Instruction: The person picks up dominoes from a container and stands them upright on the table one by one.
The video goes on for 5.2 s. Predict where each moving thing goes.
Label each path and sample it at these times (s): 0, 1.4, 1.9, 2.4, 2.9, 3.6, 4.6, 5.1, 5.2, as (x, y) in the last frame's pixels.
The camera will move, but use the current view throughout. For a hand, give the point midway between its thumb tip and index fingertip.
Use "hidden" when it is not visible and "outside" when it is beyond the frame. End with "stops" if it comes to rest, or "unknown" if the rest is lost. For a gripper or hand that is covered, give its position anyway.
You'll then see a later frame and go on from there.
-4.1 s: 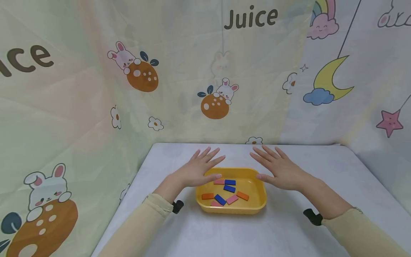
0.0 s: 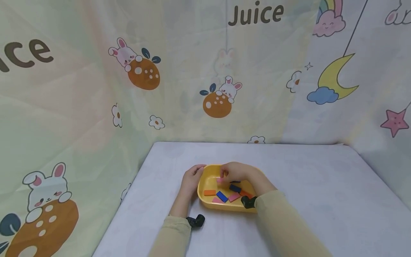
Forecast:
pink domino: (220, 180) (283, 178) (283, 184) stops
right hand: (221, 182) (284, 181) (285, 186) (286, 188) (285, 186) (273, 169) (211, 184) (210, 193) (210, 193)

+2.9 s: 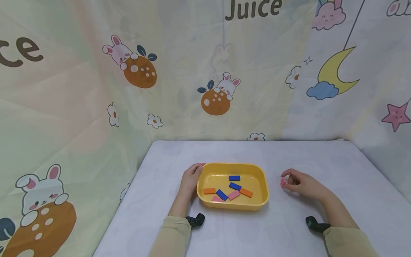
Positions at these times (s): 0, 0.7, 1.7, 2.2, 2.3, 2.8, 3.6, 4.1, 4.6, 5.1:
orange domino: (209, 191) (209, 191) (209, 191) (208, 191) (207, 191) (208, 190) (214, 173) (235, 163) (280, 163) (295, 174)
right hand: (285, 183) (272, 166) (210, 182) (209, 191) (210, 192) (211, 192) (216, 179) (238, 167) (282, 168) (299, 177)

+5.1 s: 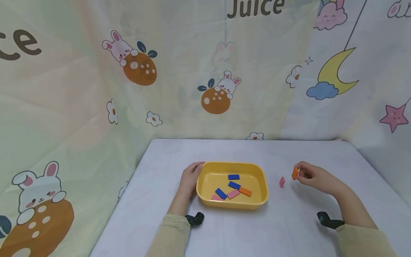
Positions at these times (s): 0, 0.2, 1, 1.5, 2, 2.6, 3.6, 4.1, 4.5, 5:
orange domino: (295, 173) (296, 177) (295, 182) stops
right hand: (299, 177) (299, 181) (298, 185) (297, 185) (300, 181) (264, 165) (218, 185) stops

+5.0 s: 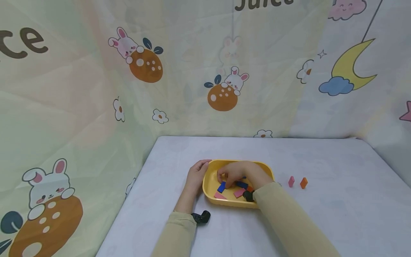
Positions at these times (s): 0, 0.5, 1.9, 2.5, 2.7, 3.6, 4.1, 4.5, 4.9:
blue domino: (222, 187) (220, 184) (273, 167) (301, 191) (298, 196) (297, 202) stops
right hand: (225, 187) (224, 184) (274, 172) (301, 193) (300, 198) (298, 205) (298, 206) (300, 203) (292, 192)

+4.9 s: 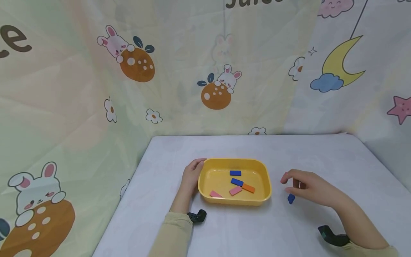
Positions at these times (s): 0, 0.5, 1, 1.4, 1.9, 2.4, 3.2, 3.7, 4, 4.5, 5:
pink domino: (216, 194) (216, 194) (216, 194) (215, 193) (211, 185) (211, 185) (216, 169) (232, 156) (248, 160) (280, 170) (303, 182)
right hand: (285, 188) (244, 177) (218, 181) (214, 192) (214, 184) (213, 186) (215, 173) (234, 162) (249, 164) (281, 174) (303, 184)

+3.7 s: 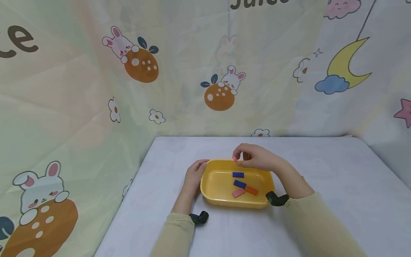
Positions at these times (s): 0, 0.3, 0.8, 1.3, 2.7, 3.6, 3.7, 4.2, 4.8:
pink domino: (235, 158) (252, 162) (284, 172) (308, 185) (309, 201) stops
right hand: (237, 163) (253, 166) (285, 176) (307, 187) (310, 203) (315, 187) (309, 182) (264, 170) (239, 171)

